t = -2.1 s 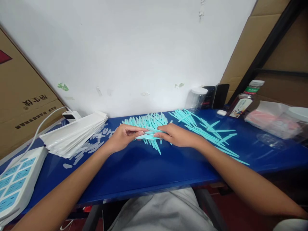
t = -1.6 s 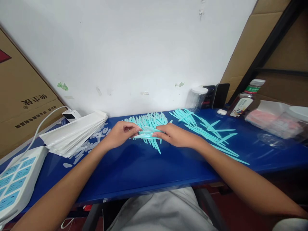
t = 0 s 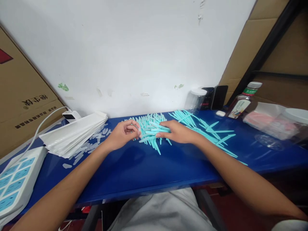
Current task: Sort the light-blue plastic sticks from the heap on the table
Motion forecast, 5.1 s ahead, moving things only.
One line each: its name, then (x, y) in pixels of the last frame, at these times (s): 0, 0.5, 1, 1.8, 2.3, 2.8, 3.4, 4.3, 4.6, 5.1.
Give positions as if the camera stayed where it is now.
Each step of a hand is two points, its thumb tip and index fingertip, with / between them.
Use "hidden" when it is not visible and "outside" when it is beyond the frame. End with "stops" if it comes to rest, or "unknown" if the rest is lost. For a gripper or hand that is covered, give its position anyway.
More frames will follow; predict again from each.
small translucent plastic cap: hidden hidden hidden hidden hidden hidden hidden (119, 129) (129, 125) (142, 129)
left hand: (142, 132)/(141, 130) (143, 132)/(143, 129) (144, 131)/(143, 132) (142, 127)/(141, 129) (143, 127)/(142, 130) (147, 131)/(146, 134) (113, 134)/(110, 130) (122, 127)/(118, 129) (134, 125)/(132, 127) (141, 132)/(143, 130)

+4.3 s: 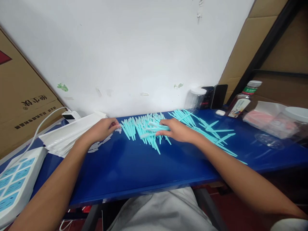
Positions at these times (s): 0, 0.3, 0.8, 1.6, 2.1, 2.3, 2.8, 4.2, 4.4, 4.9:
bunch of light-blue plastic sticks: (156, 128) (156, 128) (155, 129) (155, 129) (155, 128) (155, 129) (155, 130) (154, 134) (153, 135) (154, 131)
small translucent plastic cap: (119, 129) (129, 125) (141, 129) (141, 127) (143, 130) (146, 128) hidden hidden hidden hidden
left hand: (122, 127)/(118, 129) (134, 124)/(132, 126) (140, 131)/(143, 130) (143, 127)/(142, 132) (143, 129)/(144, 131) (145, 130)/(143, 127) (147, 132)/(146, 130) (151, 135)/(148, 134) (152, 137)/(150, 136) (134, 127)/(139, 126)
right hand: (156, 134)/(166, 131) (156, 134)/(166, 132) (156, 134)/(166, 131) (156, 134)/(166, 131) (156, 133)/(166, 131) (156, 134)/(165, 132) (155, 134)/(166, 132) (149, 145)/(160, 139) (149, 144)/(160, 140) (151, 141)/(159, 135)

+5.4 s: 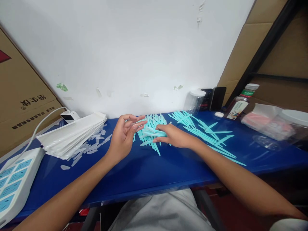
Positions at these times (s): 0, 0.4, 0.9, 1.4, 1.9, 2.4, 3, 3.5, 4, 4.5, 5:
left hand: (139, 125)/(137, 121) (132, 120)/(136, 124) (145, 131)/(147, 128) (146, 133)/(143, 131) (142, 129)/(147, 126) (147, 134)/(143, 132) (147, 134)/(150, 132) (148, 136)/(150, 131) (149, 136)/(152, 133) (151, 136)/(153, 134) (156, 140)/(158, 139)
right hand: (153, 142)/(160, 137) (153, 142)/(162, 137) (154, 142)/(157, 136) (154, 142)/(158, 137) (154, 142)/(158, 137) (154, 142)/(159, 137) (154, 142)/(159, 138) (154, 143)/(160, 139) (154, 144)/(161, 139) (151, 146)/(156, 141) (150, 149)/(150, 138)

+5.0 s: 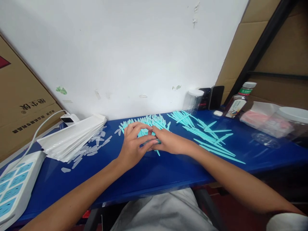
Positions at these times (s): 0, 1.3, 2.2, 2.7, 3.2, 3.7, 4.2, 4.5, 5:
bunch of light-blue plastic sticks: (153, 138) (154, 139) (151, 136) (151, 137) (151, 137) (151, 138) (148, 142) (149, 141) (142, 127)
left hand: (155, 140)/(157, 140) (150, 139)/(154, 136) (146, 134)/(146, 134) (150, 139)/(149, 138) (150, 138)/(151, 136) (151, 138)/(152, 138) (153, 141)/(150, 141) (151, 139)/(148, 142) (132, 119)/(127, 126)
right hand: (149, 149)/(149, 139) (151, 147)/(151, 137) (149, 147)/(151, 137) (149, 149)/(151, 139) (149, 149)/(152, 144) (148, 150)/(149, 145) (145, 161)/(148, 152) (145, 159)/(147, 153) (154, 140)/(158, 139)

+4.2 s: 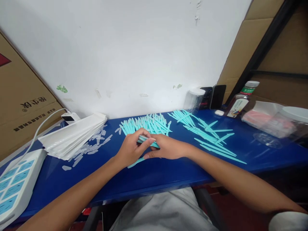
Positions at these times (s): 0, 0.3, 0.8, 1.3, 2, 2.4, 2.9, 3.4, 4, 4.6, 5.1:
bunch of light-blue plastic sticks: (148, 141) (149, 140) (142, 126) (140, 126) (138, 129) (139, 129) (141, 129) (144, 131) (144, 136) (145, 137) (144, 135)
left hand: (153, 140)/(151, 140) (152, 138)/(148, 141) (132, 118)/(128, 125) (127, 117)/(125, 123) (130, 120)/(128, 126) (132, 121)/(129, 127) (131, 121)/(130, 127) (136, 123)/(134, 130) (132, 127)/(139, 133) (134, 127)/(139, 135) (134, 123)/(137, 131)
right hand: (145, 160)/(148, 151) (145, 158)/(147, 152) (154, 139)/(158, 138) (152, 129)/(153, 132) (147, 136)/(147, 131) (149, 132)/(150, 133) (152, 124)/(153, 117) (154, 120)/(156, 126) (151, 128)/(151, 134) (151, 128)/(151, 135) (146, 140)/(145, 136)

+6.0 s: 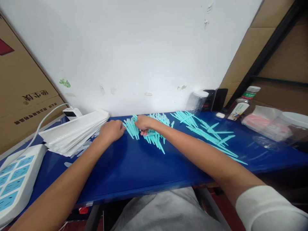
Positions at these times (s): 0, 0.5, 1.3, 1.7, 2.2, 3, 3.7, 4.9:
bunch of light-blue plastic sticks: (135, 123) (127, 126) (131, 129) stops
bunch of light-blue plastic sticks: (185, 117) (185, 117) (185, 117) (183, 117) (183, 117) (185, 117) (178, 116) (170, 116)
left hand: (126, 127)/(121, 130) (121, 125)/(117, 125) (125, 130)/(119, 127) (126, 131)/(119, 131) (128, 130)/(122, 132) (126, 132)/(120, 131) (123, 132)/(118, 130) (125, 135)/(117, 137)
right hand: (135, 127)/(138, 132) (130, 133)/(130, 131) (189, 118)/(187, 114) (185, 122)/(188, 118) (186, 120)/(189, 122) (187, 111)/(192, 114) (176, 119)/(181, 121) (167, 118)/(173, 124)

